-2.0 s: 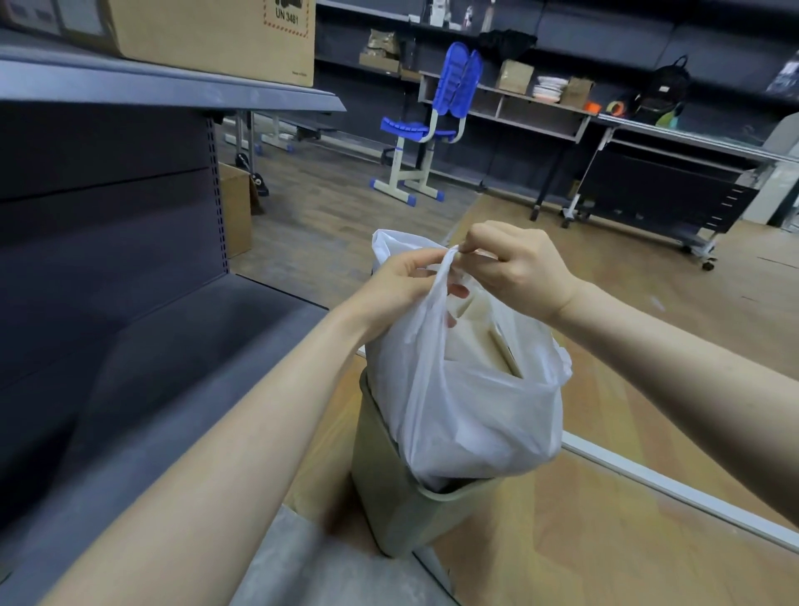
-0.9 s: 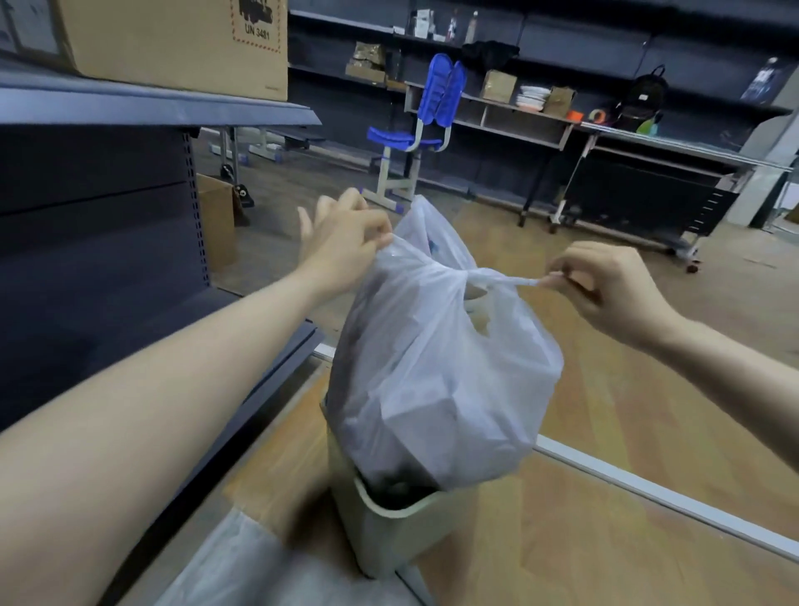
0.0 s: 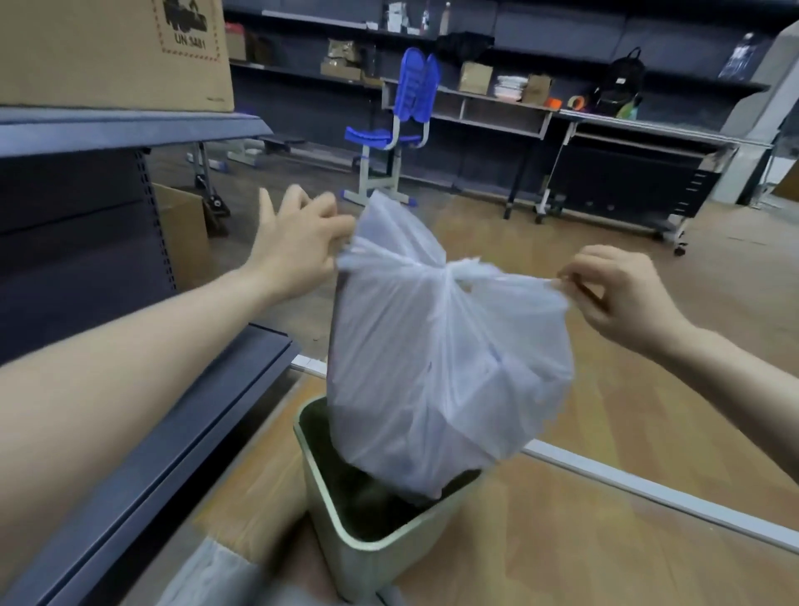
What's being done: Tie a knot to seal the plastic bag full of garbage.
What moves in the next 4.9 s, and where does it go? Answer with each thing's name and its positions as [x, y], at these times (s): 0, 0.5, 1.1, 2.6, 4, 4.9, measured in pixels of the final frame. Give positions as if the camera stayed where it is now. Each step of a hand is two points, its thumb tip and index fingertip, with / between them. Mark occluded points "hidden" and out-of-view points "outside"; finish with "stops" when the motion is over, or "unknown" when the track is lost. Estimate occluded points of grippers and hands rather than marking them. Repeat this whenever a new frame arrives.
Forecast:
white plastic garbage bag: [443, 362] [406, 400] [417, 417] [406, 447] [410, 444] [420, 459]
left hand: [335, 230]/[339, 236] [289, 300]/[289, 310] [377, 249]/[381, 277] [374, 341]/[376, 321] [355, 333]/[371, 330] [355, 345]/[353, 294]
right hand: [563, 268]/[571, 279] [507, 337]/[518, 346] [464, 266]/[459, 300] [443, 320]/[435, 314] [477, 344]/[464, 346] [478, 342]/[468, 326]

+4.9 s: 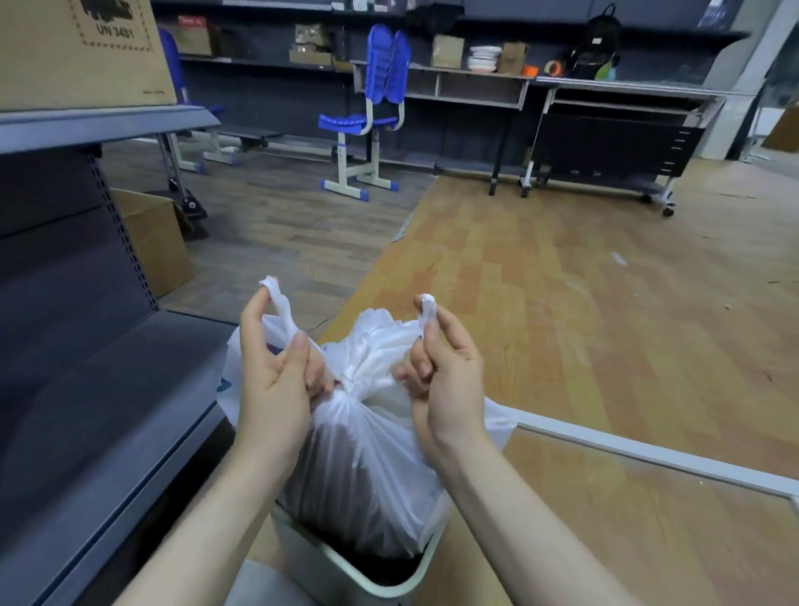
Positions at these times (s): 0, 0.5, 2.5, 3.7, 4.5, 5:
white plastic garbage bag: [366, 440] [360, 449] [357, 477] [345, 535] [368, 526] [352, 537]
left hand: [296, 331]/[282, 279] [288, 318]/[299, 279] [289, 396]/[282, 312] [298, 395]/[311, 326] [336, 402]/[338, 404] [314, 407]/[330, 403]
right hand: [420, 317]/[407, 301] [399, 331]/[374, 335] [365, 450]/[382, 442] [334, 396]/[322, 433] [357, 389]/[345, 417] [356, 392]/[333, 413]

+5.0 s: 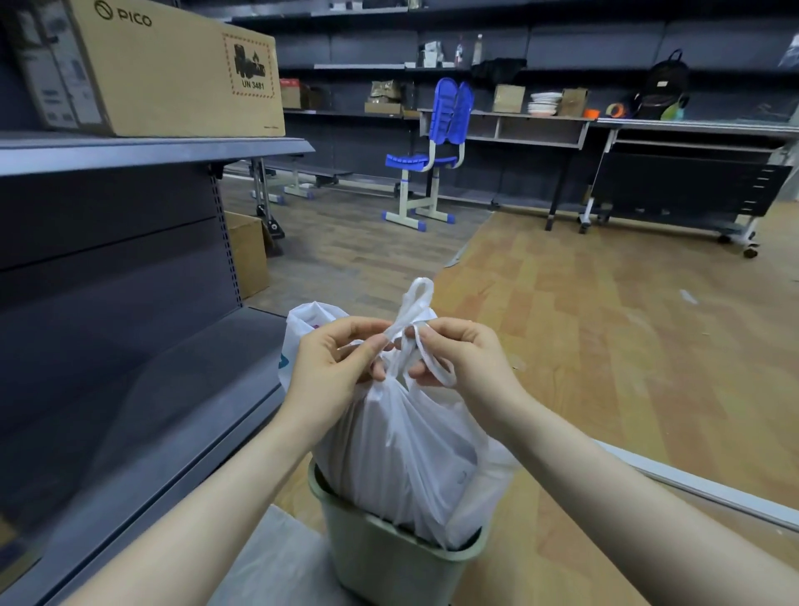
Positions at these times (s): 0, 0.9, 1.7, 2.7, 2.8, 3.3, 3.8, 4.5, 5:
white plastic garbage bag: [406, 437] [386, 443] [373, 445] [371, 452] [371, 451] [374, 445] [378, 444] [369, 439] [358, 447]
left hand: [383, 338]/[397, 331] [380, 353]/[384, 352] [355, 360]/[337, 322] [342, 366]/[325, 328] [350, 364]/[326, 326] [355, 351]/[358, 317] [350, 380]/[369, 365] [330, 350]/[330, 363] [319, 362]/[316, 373]
right hand: [416, 329]/[398, 341] [405, 359]/[377, 370] [356, 369]/[346, 366] [332, 382]/[335, 384] [339, 379]/[356, 383] [373, 351]/[389, 367] [387, 371]/[376, 388] [362, 369]/[378, 381] [342, 416]/[353, 428]

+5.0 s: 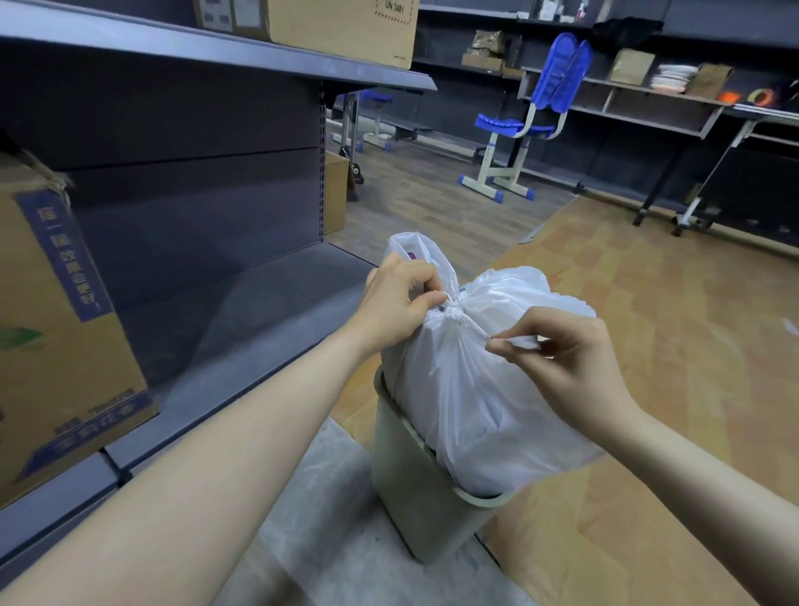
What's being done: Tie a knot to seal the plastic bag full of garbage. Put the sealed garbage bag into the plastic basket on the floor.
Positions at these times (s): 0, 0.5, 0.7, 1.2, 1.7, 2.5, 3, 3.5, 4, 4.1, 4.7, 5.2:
white plastic garbage bag: [481, 377] [481, 383] [482, 386] [486, 382] [489, 377] [480, 377] [515, 314] [549, 260] [553, 252] [544, 245] [619, 79] outside
light green trash bin: [428, 490] [428, 490] [428, 490] [428, 490] [428, 490] [428, 490] [458, 466] [462, 400] [467, 361] [461, 366] [490, 129] [490, 129]
left hand: [441, 294]/[437, 304] [443, 304]/[451, 307] [440, 308]/[444, 312] [409, 310]/[434, 317] [420, 302]/[432, 312] [419, 333]/[405, 327] [404, 475]/[404, 434] [439, 401]/[425, 394] [450, 367]/[432, 367] [427, 401]/[424, 374] [482, 201]/[461, 194] outside
right hand: [489, 341]/[495, 355] [492, 312]/[505, 342] [460, 352]/[506, 354] [469, 334]/[490, 360] [475, 340]/[499, 367] [454, 293]/[432, 292] [563, 233]/[531, 224] [605, 196]/[575, 186] [602, 196]/[585, 186] [593, 193]/[579, 183] [643, 33]/[623, 49] outside

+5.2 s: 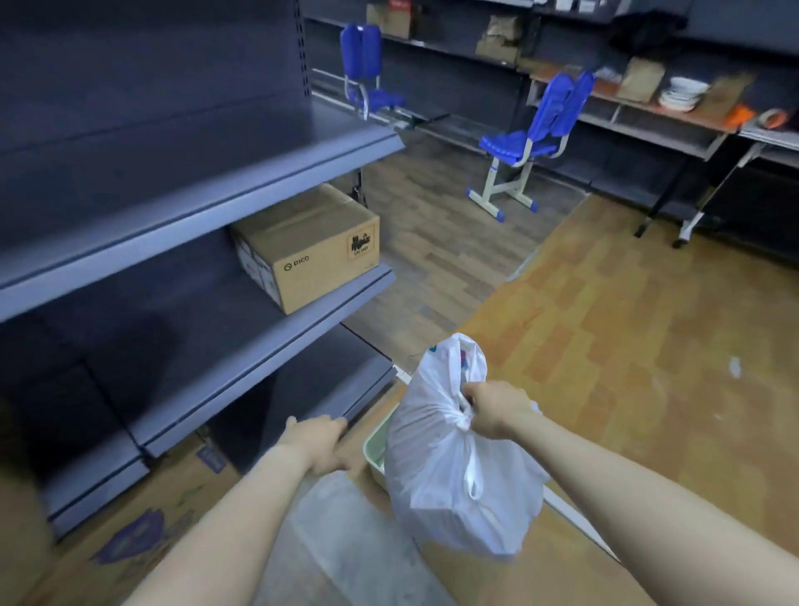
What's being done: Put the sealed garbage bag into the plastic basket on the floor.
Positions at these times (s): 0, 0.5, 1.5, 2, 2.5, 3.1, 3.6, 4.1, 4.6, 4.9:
white plastic garbage bag: [459, 456] outside outside hidden hidden hidden hidden hidden hidden hidden
left hand: [352, 461]/[342, 429] [265, 568]/[251, 525] unknown
right hand: [475, 414]/[481, 412] [482, 472]/[479, 483] unknown

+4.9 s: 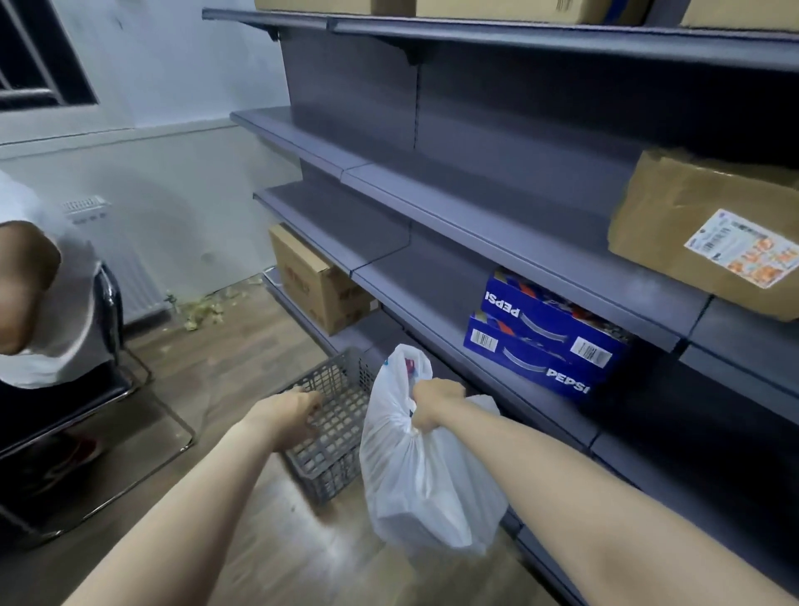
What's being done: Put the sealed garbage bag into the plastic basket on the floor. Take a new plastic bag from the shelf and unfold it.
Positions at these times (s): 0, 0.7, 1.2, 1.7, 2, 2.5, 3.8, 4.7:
white plastic garbage bag: [428, 462] [305, 330] [312, 303] [313, 314] [319, 340] [333, 381] [352, 385] hidden
left hand: [322, 426]/[319, 403] [266, 338]/[260, 330] [299, 306]/[288, 312] [311, 327]/[305, 330] [315, 350]/[311, 349] [319, 378]/[315, 377] [363, 448]/[371, 444] outside
right hand: [420, 421]/[423, 417] [333, 333]/[335, 333] [331, 335]/[335, 333] [330, 358]/[335, 356] [333, 375]/[338, 374] [351, 408]/[357, 417] [357, 511]/[370, 524] outside

